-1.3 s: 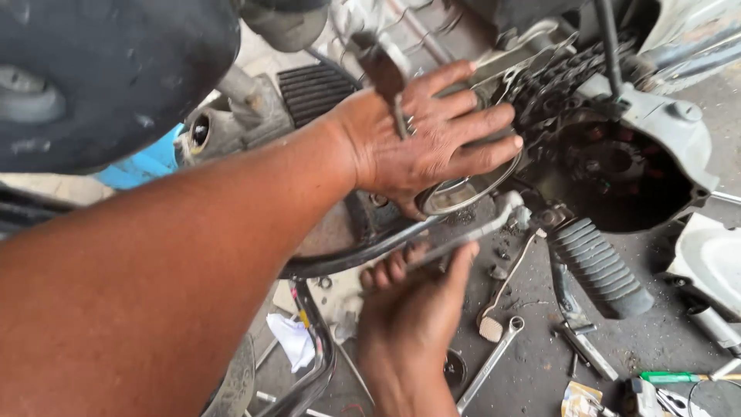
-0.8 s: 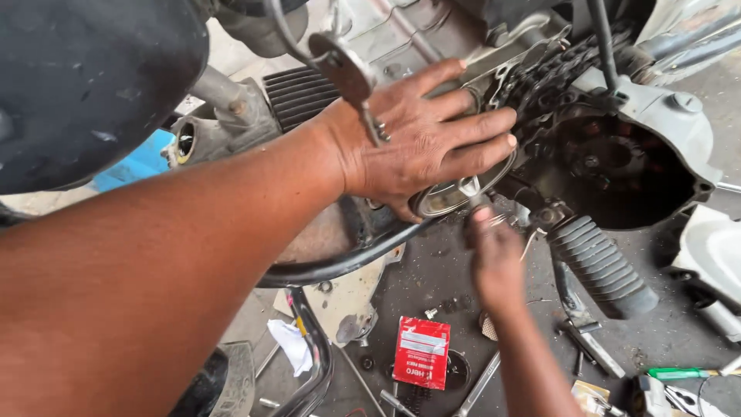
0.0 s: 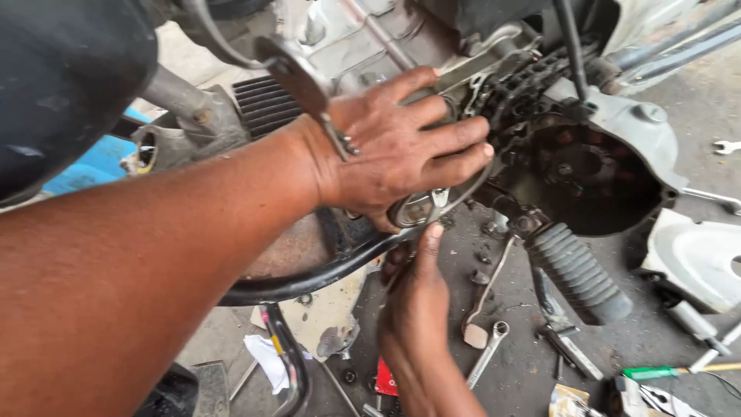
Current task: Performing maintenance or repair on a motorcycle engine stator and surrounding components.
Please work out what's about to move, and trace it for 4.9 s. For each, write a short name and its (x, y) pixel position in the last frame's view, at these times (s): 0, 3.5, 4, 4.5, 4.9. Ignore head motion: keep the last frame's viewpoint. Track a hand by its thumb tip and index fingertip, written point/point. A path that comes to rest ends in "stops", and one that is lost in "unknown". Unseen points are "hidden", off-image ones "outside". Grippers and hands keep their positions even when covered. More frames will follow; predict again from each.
rusty tubular box spanner: hidden (545, 166) (534, 174) (532, 173) (524, 176)
left hand: (388, 237)/(489, 153) (527, 134)/(528, 134) (526, 140)/(520, 132) (528, 144)/(522, 146) (520, 147)/(514, 149)

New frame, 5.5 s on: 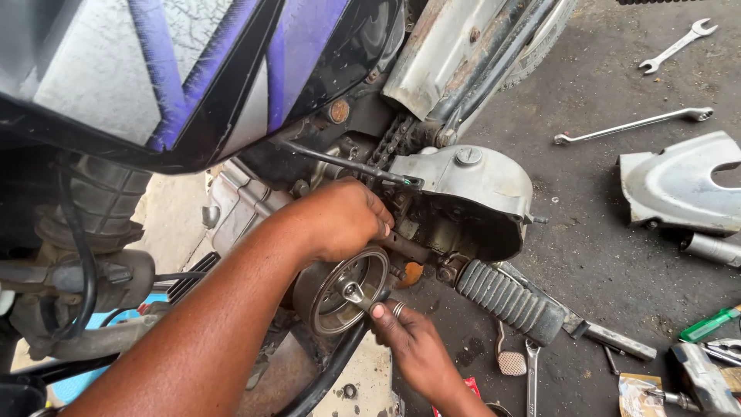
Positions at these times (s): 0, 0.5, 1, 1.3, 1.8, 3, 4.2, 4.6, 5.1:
silver ring spanner: (367, 303) (369, 299) (379, 291) (377, 294) (378, 301) (343, 326) (312, 334) (295, 314) (317, 333)
rusty tubular box spanner: (406, 248) (405, 251) (404, 249) (402, 257) (394, 254) (402, 249) (391, 252) (374, 232) (403, 246)
left hand: (385, 233)/(388, 227) (383, 235)/(388, 230) (383, 236)/(387, 229) (377, 241)/(384, 236) (376, 238)/(383, 233) (382, 236)/(385, 230) (367, 239)/(373, 234) (356, 231)/(359, 229) (378, 228)/(381, 226)
right hand: (375, 306)/(376, 331) (380, 298)/(392, 308) (383, 296)/(400, 292) (380, 301)/(400, 289) (386, 305)/(392, 312) (360, 326)/(330, 372) (323, 328)/(285, 366) (296, 372)/(280, 377) (314, 332)/(270, 375)

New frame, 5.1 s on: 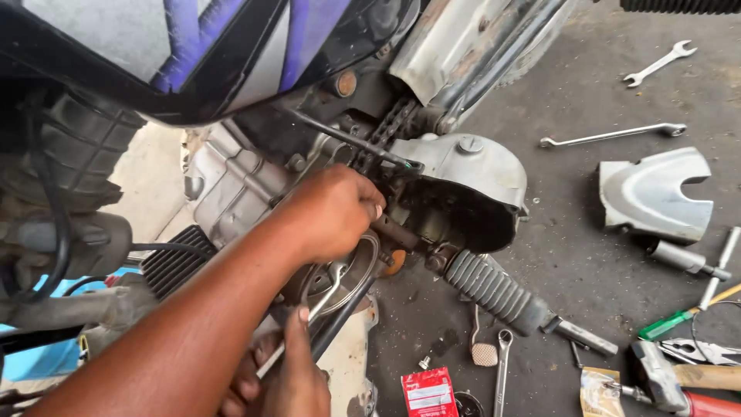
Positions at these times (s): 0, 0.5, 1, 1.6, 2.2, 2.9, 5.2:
silver ring spanner: (303, 319) (333, 318) (346, 296) (371, 322) (393, 344) (421, 378) hidden
rusty tubular box spanner: (397, 234) (391, 236) (391, 233) (379, 231) (366, 230) (348, 225) hidden
left hand: (374, 214)/(375, 212) (370, 216)/(372, 212) (371, 215)/(372, 207) (364, 222)/(363, 224) (340, 237)/(343, 213) (320, 292)/(318, 281) outside
right hand: (301, 317)/(252, 359) (355, 334)/(292, 346) (349, 304)/(342, 335) (339, 318)/(311, 363) (407, 346)/(406, 374) (431, 384)/(450, 413) outside

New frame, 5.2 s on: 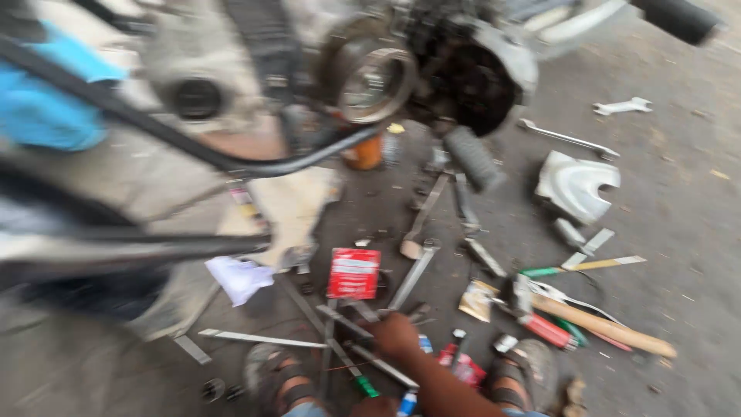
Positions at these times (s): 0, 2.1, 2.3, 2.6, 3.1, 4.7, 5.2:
silver ring spanner: hidden hidden (319, 332) (322, 362) (351, 339) hidden hidden
dirty patterned rag: hidden hidden (355, 348) (358, 360) (345, 360) hidden hidden
left hand: outside/(399, 416) (291, 318)/(302, 295) (297, 325)/(305, 291) (309, 310)/(303, 281) (310, 330)/(300, 289) (358, 290)/(347, 262) (269, 349)/(261, 323)

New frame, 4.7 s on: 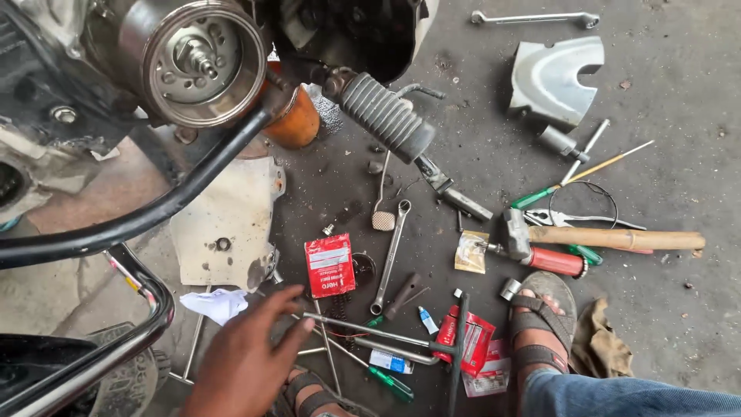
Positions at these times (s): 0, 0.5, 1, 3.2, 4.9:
silver ring spanner: hidden hidden (308, 352) (693, 31) hidden
left hand: (313, 324)/(295, 284) (271, 371)/(257, 342) (252, 374)/(237, 327) outside (379, 377)/(363, 351)

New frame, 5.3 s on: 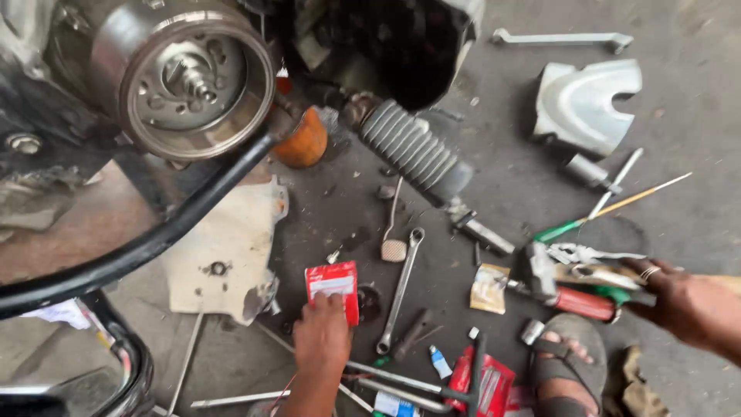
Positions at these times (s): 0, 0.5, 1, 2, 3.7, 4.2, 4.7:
silver ring spanner: (614, 280) (623, 252) outside (688, 412) (735, 297) (675, 163) (274, 239)
wooden-handled hammer: (602, 279) (624, 270) (710, 261) (678, 277) stops
olive-brown cloth: (634, 386) (634, 386) (634, 386) outside (640, 340) (640, 340) hidden
left hand: (347, 328)/(328, 293) (285, 308)/(276, 308) (349, 351)/(334, 339) outside unknown
right hand: (621, 303)/(614, 266) (645, 285)/(657, 266) outside outside (721, 323)/(712, 318) outside (321, 251)/(314, 255)

